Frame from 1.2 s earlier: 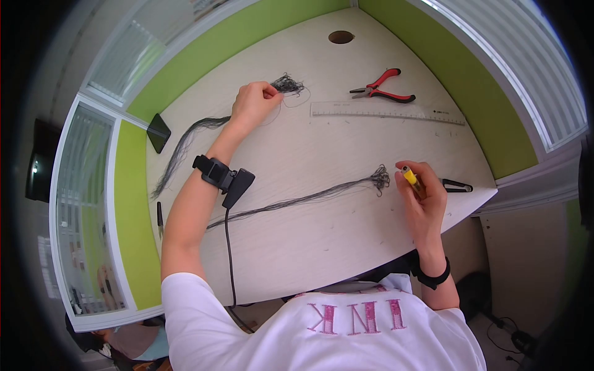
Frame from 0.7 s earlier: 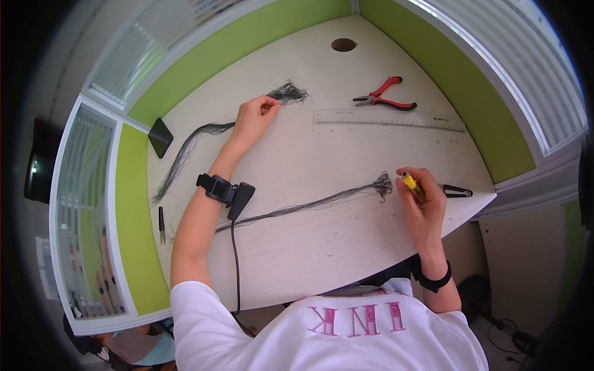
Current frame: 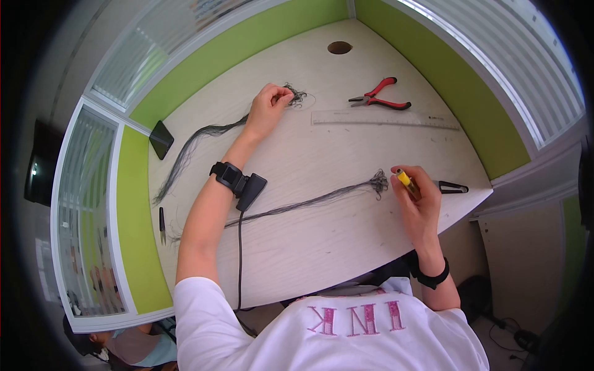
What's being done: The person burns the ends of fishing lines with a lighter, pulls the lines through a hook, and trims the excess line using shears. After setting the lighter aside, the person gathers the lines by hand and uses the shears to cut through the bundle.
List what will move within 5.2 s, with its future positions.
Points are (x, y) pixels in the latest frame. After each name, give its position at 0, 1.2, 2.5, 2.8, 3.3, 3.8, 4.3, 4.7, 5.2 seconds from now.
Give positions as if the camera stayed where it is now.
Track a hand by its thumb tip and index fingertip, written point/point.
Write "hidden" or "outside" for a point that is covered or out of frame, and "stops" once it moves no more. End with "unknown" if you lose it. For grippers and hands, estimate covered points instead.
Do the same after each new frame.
yellow lighter: (407, 183) (359, 213) (360, 218) (359, 217) (359, 219) (363, 220) (379, 214) (367, 234) (370, 228)
single fishing line with hook: hidden (336, 199) (338, 211) (337, 211) (337, 211) (336, 208) (329, 204) stops
left hand: (294, 98)/(292, 99) (323, 204)/(324, 201) (328, 217)/(332, 212) (328, 217)/(332, 213) (331, 220)/(333, 213) (329, 215)/(331, 210) (324, 210)/(325, 206) stops
right hand: (394, 181)/(396, 172) (341, 207)/(343, 206) (343, 215)/(345, 210) (343, 213)/(344, 207) (345, 217)/(345, 210) (345, 216)/(346, 208) (364, 214)/(370, 207) (363, 240)/(361, 219) (441, 196)/(445, 174)

